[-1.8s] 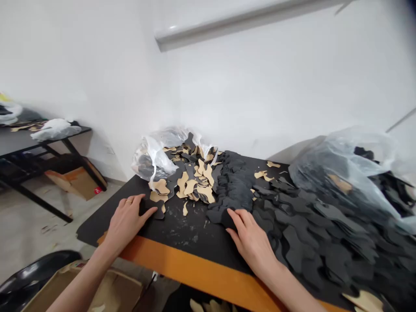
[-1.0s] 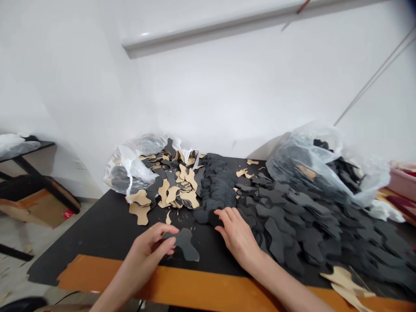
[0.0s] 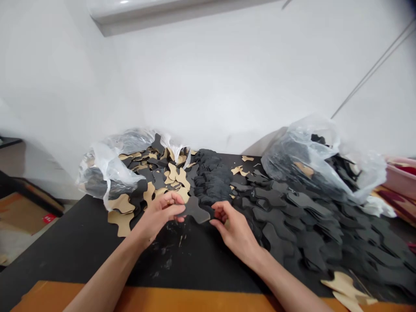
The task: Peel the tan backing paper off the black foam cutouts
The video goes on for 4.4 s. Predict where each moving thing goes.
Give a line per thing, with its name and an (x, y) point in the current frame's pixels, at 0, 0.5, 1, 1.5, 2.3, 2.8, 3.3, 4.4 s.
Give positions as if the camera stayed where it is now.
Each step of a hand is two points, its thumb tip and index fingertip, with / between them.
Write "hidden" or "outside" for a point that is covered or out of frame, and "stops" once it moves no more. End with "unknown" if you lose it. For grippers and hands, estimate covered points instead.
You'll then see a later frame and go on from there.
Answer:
black foam cutout with tan backing: (195, 211) (197, 230) (187, 215) (189, 214) (193, 221) (205, 237) (205, 252) (208, 234)
thin dark fabric cutout: hidden (200, 250) (200, 246) (197, 241) (202, 255) (209, 259) stops
left hand: (186, 206)/(181, 206) (189, 224)/(182, 225) (180, 212)/(174, 213) (181, 213)/(176, 215) (186, 218)/(178, 220) (201, 238)/(196, 236) (200, 243)/(197, 250) (197, 231)/(197, 236)
right hand: (216, 221)/(212, 209) (215, 247)/(206, 230) (216, 249)/(203, 231) (216, 239)/(201, 225) (214, 248)/(210, 243) (207, 231)/(213, 236) (204, 239)/(209, 245) (225, 234)/(220, 237)

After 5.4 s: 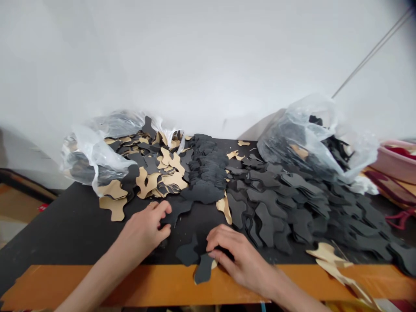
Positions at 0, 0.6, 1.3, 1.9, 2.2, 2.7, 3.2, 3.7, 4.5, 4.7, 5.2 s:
black foam cutout with tan backing: (207, 265) (208, 264) (205, 265) (200, 257) (199, 251) (198, 249) (198, 248) (198, 249) (203, 247) (203, 243) (198, 233)
thin dark fabric cutout: (190, 253) (196, 260) (199, 255) (199, 258) hidden hidden hidden hidden (194, 262) (191, 265) (189, 264)
thin dark fabric cutout: (176, 211) (166, 209) stops
tan backing paper: hidden hidden hidden hidden hidden hidden hidden hidden (201, 258) (200, 257) (198, 245)
left hand: (162, 225)/(167, 218) (184, 262)/(198, 256) (189, 269)/(195, 276) (188, 273)/(195, 258) (187, 267)/(197, 257) (187, 264)/(197, 250) (187, 265)/(196, 251) (187, 265)/(195, 251) (190, 255)/(201, 252) (190, 251)/(201, 247) (187, 241)/(197, 241)
right hand: (213, 250)/(209, 256) (214, 251)/(215, 255) (217, 272)/(213, 244) (212, 266)/(205, 251) (210, 262)/(203, 249) (210, 264)/(202, 247) (210, 257)/(201, 245) (210, 258)/(201, 245) (217, 262)/(209, 245) (218, 262)/(200, 257) (211, 250)/(195, 246)

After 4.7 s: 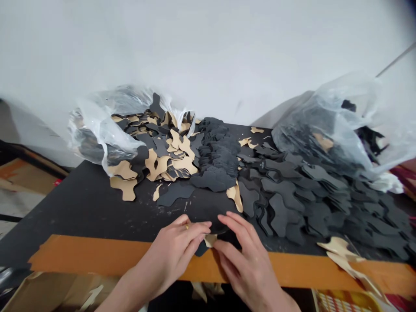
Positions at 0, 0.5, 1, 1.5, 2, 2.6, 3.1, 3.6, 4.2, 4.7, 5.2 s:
black foam cutout with tan backing: (214, 228) (210, 218) (212, 237) (214, 239) (210, 238) (208, 244) hidden hidden hidden hidden hidden
thin dark fabric cutout: (203, 247) (201, 246) (210, 244) (214, 241) (210, 240) (208, 246) hidden hidden hidden hidden hidden
thin dark fabric cutout: (176, 192) (176, 192) (176, 192) (176, 192) (176, 192) (176, 192) (175, 194) (201, 239) (211, 239) (220, 237) (220, 237)
black foam cutout with tan backing: (123, 171) (123, 171) (123, 171) (123, 171) (123, 171) (123, 171) (123, 171) (123, 171) (121, 170) (153, 190) (212, 200)
tan backing paper: (211, 240) (210, 230) (221, 288) hidden hidden hidden hidden hidden hidden hidden hidden
small curved tan paper scrap: (157, 193) (157, 193) (157, 193) (157, 193) (157, 193) (157, 193) (169, 206) (185, 222) stops
left hand: (201, 234)/(212, 232) (199, 225)/(208, 225) (198, 245)/(211, 235) (193, 247)/(207, 250) (190, 254)/(206, 250) (191, 255)/(198, 264) (169, 203)/(166, 190) (174, 230)/(185, 224) (117, 180)/(119, 183) (120, 196)/(120, 202) (199, 191)/(205, 191)
right hand: (228, 247)/(212, 241) (223, 235)/(207, 230) (246, 289)/(245, 302) (236, 248)/(221, 244) (235, 255)/(221, 247) (226, 252)/(216, 252) (277, 202)/(275, 190) (206, 244)/(193, 227) (223, 234)/(207, 233) (216, 233)/(207, 213) (221, 196)/(220, 202)

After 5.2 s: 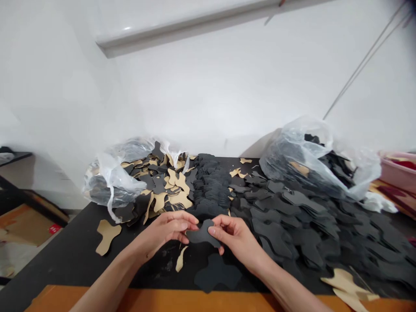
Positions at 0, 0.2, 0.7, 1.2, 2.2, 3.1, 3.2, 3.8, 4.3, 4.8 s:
black foam cutout with tan backing: (204, 233) (204, 241) (201, 249) (199, 247) (216, 253) (220, 266) stops
tan backing paper: hidden hidden hidden hidden (202, 260) (221, 284) stops
left hand: (191, 224)/(197, 224) (199, 233)/(200, 238) (197, 242)/(197, 246) (195, 246)/(193, 249) (192, 241)/(196, 242) (207, 288)/(216, 278) (206, 288)/(216, 277) (206, 284)/(217, 274) stops
right hand: (208, 227)/(211, 235) (205, 233)/(208, 241) (200, 241)/(205, 248) (204, 242)/(203, 248) (223, 248)/(223, 225) (225, 271)/(225, 261) (227, 274)/(225, 266) (231, 278)/(223, 263) stops

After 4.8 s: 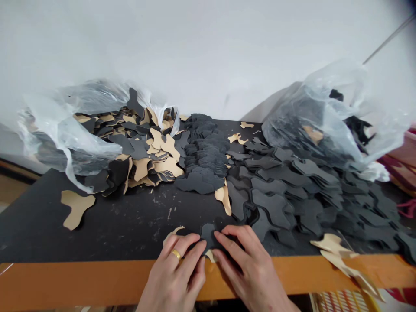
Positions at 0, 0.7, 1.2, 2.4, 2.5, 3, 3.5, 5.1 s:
tan backing paper: (210, 256) (211, 255) (211, 255) (203, 250) (199, 256) hidden hidden hidden
left hand: (196, 255)/(207, 244) (197, 255)/(208, 245) (196, 253)/(206, 244) (197, 240)/(212, 238) (201, 255)/(213, 238) (195, 256)/(212, 240) (186, 247)/(196, 254) (72, 215)/(80, 206)
right hand: (222, 249)/(215, 236) (223, 249)/(221, 239) (223, 250)/(220, 240) (224, 251)/(212, 249) (222, 248)/(210, 249) (245, 275)/(247, 283) (232, 261)/(224, 256) (202, 196)/(202, 190)

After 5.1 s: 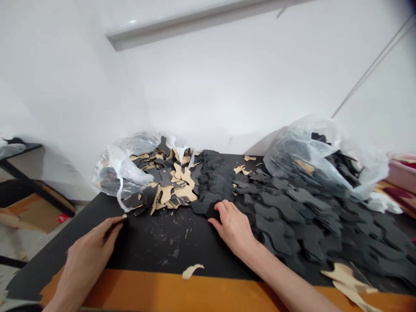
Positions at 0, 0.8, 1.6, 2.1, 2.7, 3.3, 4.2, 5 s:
black foam cutout with tan backing: (122, 220) outside (184, 246) (212, 243) (211, 223) (207, 223) (214, 240) (219, 242)
thin dark fabric cutout: (209, 208) (218, 258) (225, 263) stops
left hand: (120, 225)/(123, 220) outside/(228, 306) (194, 245)/(178, 253) (207, 242)/(199, 241) (209, 220)/(208, 226) (206, 226)/(208, 227) (210, 234)/(215, 229) (212, 233)/(219, 235)
right hand: (214, 218)/(214, 212) (235, 257)/(230, 255) outside unknown

